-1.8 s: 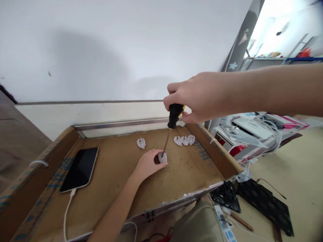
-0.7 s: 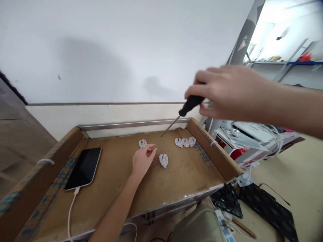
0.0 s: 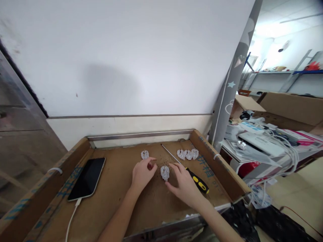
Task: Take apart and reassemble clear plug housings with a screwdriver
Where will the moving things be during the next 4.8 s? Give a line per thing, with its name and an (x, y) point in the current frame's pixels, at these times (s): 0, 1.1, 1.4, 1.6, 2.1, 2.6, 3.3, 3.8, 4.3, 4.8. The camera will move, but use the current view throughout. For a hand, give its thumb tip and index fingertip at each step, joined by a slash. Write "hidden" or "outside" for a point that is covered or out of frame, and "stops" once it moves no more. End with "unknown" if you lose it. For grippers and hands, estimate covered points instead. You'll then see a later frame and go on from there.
black and yellow screwdriver: (191, 173) (191, 173) (191, 173) (191, 173) (191, 173) (191, 173) (192, 170) (201, 157) (203, 156) (198, 158)
white plug body: (165, 173) (161, 164) (161, 163) (158, 160) (158, 158) (165, 173) hidden hidden hidden hidden
clear plug cover: (165, 173) (167, 164) (168, 162) (169, 160) (168, 160) (171, 165) (174, 177) (174, 175) stops
left hand: (153, 166)/(156, 162) (162, 173)/(161, 161) (162, 171)/(160, 159) (157, 168)/(159, 155) (158, 166)/(157, 152) (167, 184)/(164, 168) (174, 181)/(175, 179) stops
right hand: (171, 180)/(170, 166) (164, 164)/(166, 158) (166, 161)/(167, 156) (167, 161)/(168, 156) (169, 159)/(169, 156) (173, 164)/(174, 159) (206, 183)/(203, 172) (212, 135)/(211, 142) (216, 132)/(216, 142) (212, 133)/(214, 142)

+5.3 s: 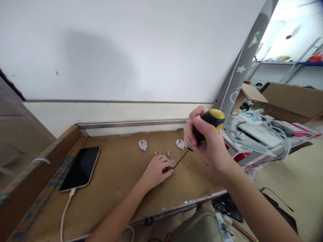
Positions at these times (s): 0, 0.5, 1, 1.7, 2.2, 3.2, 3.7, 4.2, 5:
black and yellow screwdriver: (194, 141) (200, 137) (199, 139) (201, 140) (195, 132) (215, 140) (206, 141) (189, 136) (191, 135)
right hand: (193, 120)/(195, 125) (229, 121)/(201, 125) (208, 105)/(210, 112) (224, 116)/(203, 121) (204, 99)/(197, 110) (287, 106)/(231, 112) (266, 107)/(219, 115) (204, 98)/(191, 112) (195, 99)/(195, 113)

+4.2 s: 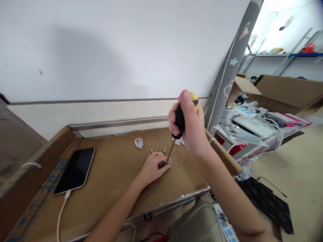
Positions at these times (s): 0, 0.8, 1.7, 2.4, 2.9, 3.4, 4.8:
black and yellow screwdriver: (178, 131) (179, 130) (174, 127) (195, 128) (227, 157) (241, 172) hidden
clear plug cover: (169, 161) (169, 160) (170, 161) (171, 161) (174, 155) (174, 155) (169, 156)
left hand: (169, 166)/(168, 166) (170, 165)/(167, 166) (170, 165)/(167, 167) (169, 164)/(167, 165) (129, 149)/(123, 138) unknown
right hand: (187, 90)/(179, 106) (179, 92)/(183, 107) (162, 97)/(169, 97) (219, 83)/(208, 103) (273, 147)/(252, 152) (302, 182)/(277, 177) unknown

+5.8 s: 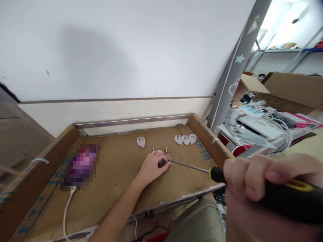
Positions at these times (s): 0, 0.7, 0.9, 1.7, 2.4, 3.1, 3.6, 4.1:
black and yellow screwdriver: (223, 176) (198, 139) (184, 132) (184, 131) (199, 132) (199, 133) (200, 133) (206, 132)
right hand: outside/(283, 189) (224, 100)/(217, 117) (203, 90)/(194, 110) (206, 99)/(187, 111) (254, 100)/(208, 110) (251, 102)/(206, 111) (255, 102)/(208, 110) (267, 106)/(216, 111)

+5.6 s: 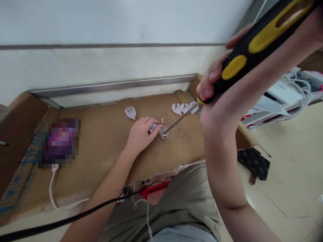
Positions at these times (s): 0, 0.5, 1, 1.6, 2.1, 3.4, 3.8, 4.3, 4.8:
black and yellow screwdriver: (210, 94) (210, 96) (209, 97) (213, 97) (251, 120) (256, 164) (256, 166) (256, 169) (260, 170)
left hand: (161, 126)/(160, 125) (156, 123)/(155, 122) (152, 122)/(151, 119) (163, 135)/(162, 134) (161, 135)/(161, 136) (165, 136)/(164, 136) (163, 136)/(164, 135) (164, 135)/(161, 135) (164, 134)/(162, 133)

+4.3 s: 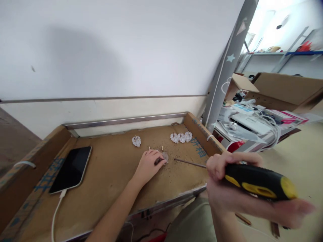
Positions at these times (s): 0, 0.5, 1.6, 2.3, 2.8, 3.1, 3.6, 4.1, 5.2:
black and yellow screwdriver: (217, 169) (220, 170) (220, 167) (220, 168) (216, 167) (215, 166) (219, 165) (201, 148) (193, 135)
right hand: (316, 210)/(232, 168) outside/(237, 167) (319, 203)/(240, 165) (315, 208)/(238, 167) outside/(234, 163) (306, 200)/(231, 159) (319, 206)/(234, 158) (262, 142)/(213, 137) (232, 112)/(199, 122)

